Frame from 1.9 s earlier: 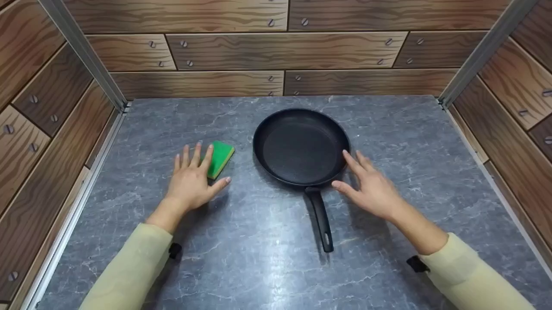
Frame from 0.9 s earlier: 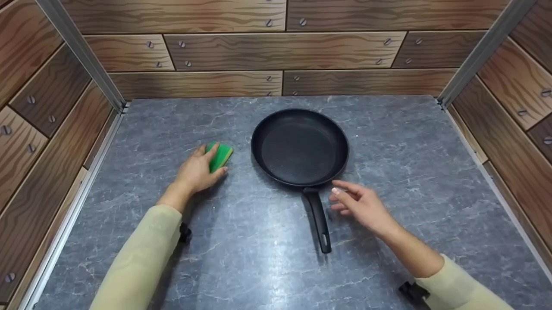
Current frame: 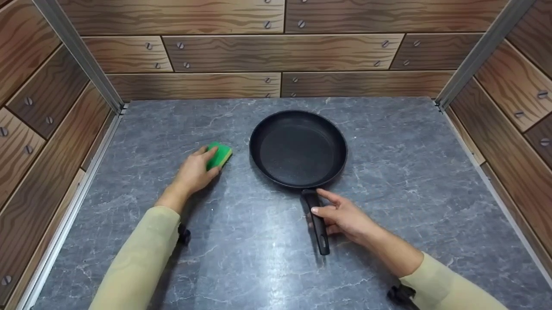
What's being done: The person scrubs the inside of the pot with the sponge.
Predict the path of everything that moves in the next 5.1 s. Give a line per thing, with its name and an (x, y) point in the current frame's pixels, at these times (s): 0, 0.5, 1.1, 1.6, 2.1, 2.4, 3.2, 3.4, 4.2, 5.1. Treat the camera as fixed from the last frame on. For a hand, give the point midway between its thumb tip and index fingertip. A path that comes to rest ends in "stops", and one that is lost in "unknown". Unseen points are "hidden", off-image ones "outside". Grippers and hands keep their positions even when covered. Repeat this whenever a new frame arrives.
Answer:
green and yellow sponge: (216, 159) (227, 149) (261, 152) (277, 163) (276, 168) (279, 172) (295, 178) (299, 178) (312, 177) (325, 172)
left hand: (229, 160) (239, 154) (269, 159) (285, 171) (284, 176) (288, 180) (302, 185) (305, 186) (317, 185) (332, 177)

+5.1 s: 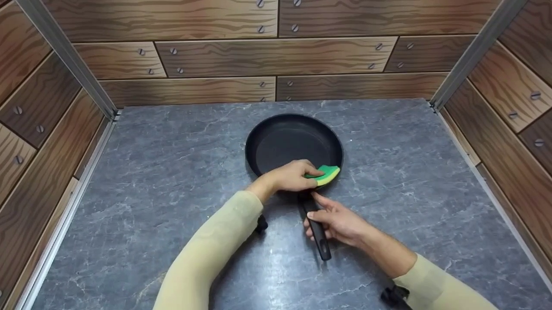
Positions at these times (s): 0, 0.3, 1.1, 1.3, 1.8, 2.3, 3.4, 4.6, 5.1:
green and yellow sponge: (322, 177) (326, 173) (331, 160) (331, 157) (330, 150) (326, 144) (320, 141) (296, 124) (282, 123)
left hand: (328, 181) (332, 178) (337, 168) (338, 165) (338, 160) (331, 156) (324, 152) (303, 136) (291, 134)

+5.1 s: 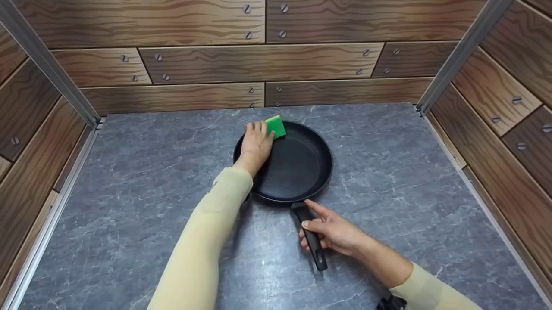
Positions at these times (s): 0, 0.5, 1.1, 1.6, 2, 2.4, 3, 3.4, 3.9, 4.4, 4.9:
green and yellow sponge: (272, 129) (262, 132) (255, 136) (250, 141) (247, 146) (246, 148) (246, 151) (246, 153) (246, 160) (248, 168) (252, 176)
left hand: (281, 141) (269, 144) (260, 151) (256, 160) (254, 165) (254, 168) (257, 168) (256, 172) (258, 175) (260, 181) (260, 189)

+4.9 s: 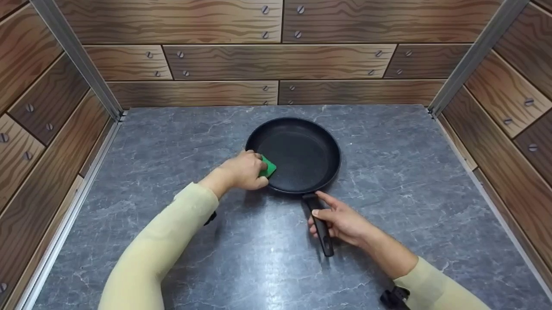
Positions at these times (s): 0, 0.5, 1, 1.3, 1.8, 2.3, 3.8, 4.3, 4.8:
green and yellow sponge: (264, 168) (270, 175) (277, 179) (280, 181) (285, 183) (290, 185) (306, 184) (311, 182) (312, 181)
left hand: (271, 181) (275, 189) (281, 192) (285, 194) (291, 196) (298, 198) (316, 192) (321, 190) (320, 190)

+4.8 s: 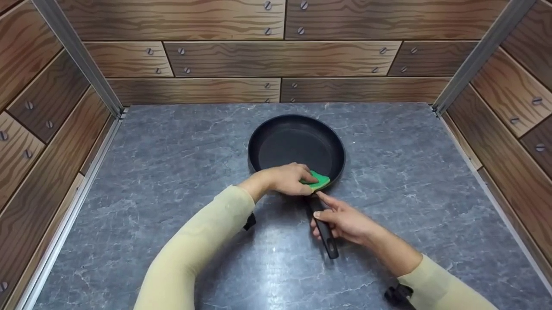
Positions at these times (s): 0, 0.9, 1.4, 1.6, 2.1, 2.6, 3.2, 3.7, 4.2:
green and yellow sponge: (315, 181) (324, 173) (324, 165) (324, 162) (321, 154) (315, 148) (302, 141) (291, 138) (282, 140)
left hand: (323, 189) (332, 181) (331, 176) (330, 173) (328, 166) (324, 160) (312, 153) (303, 150) (293, 151)

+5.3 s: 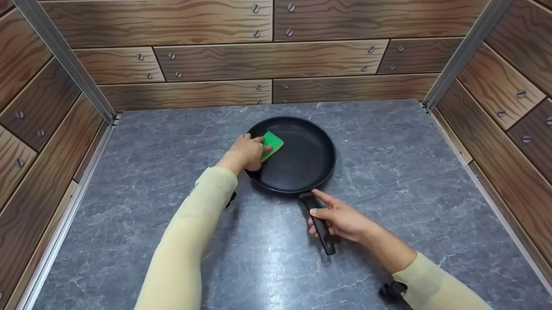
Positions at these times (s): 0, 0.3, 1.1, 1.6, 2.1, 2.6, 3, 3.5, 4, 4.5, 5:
green and yellow sponge: (269, 146) (269, 151) (271, 159) (275, 163) (280, 167) (287, 171) (293, 174) (299, 176) (304, 177) (307, 176) (313, 172)
left hand: (274, 159) (274, 162) (277, 170) (280, 174) (285, 179) (292, 183) (297, 186) (302, 188) (306, 187) (309, 187) (316, 183)

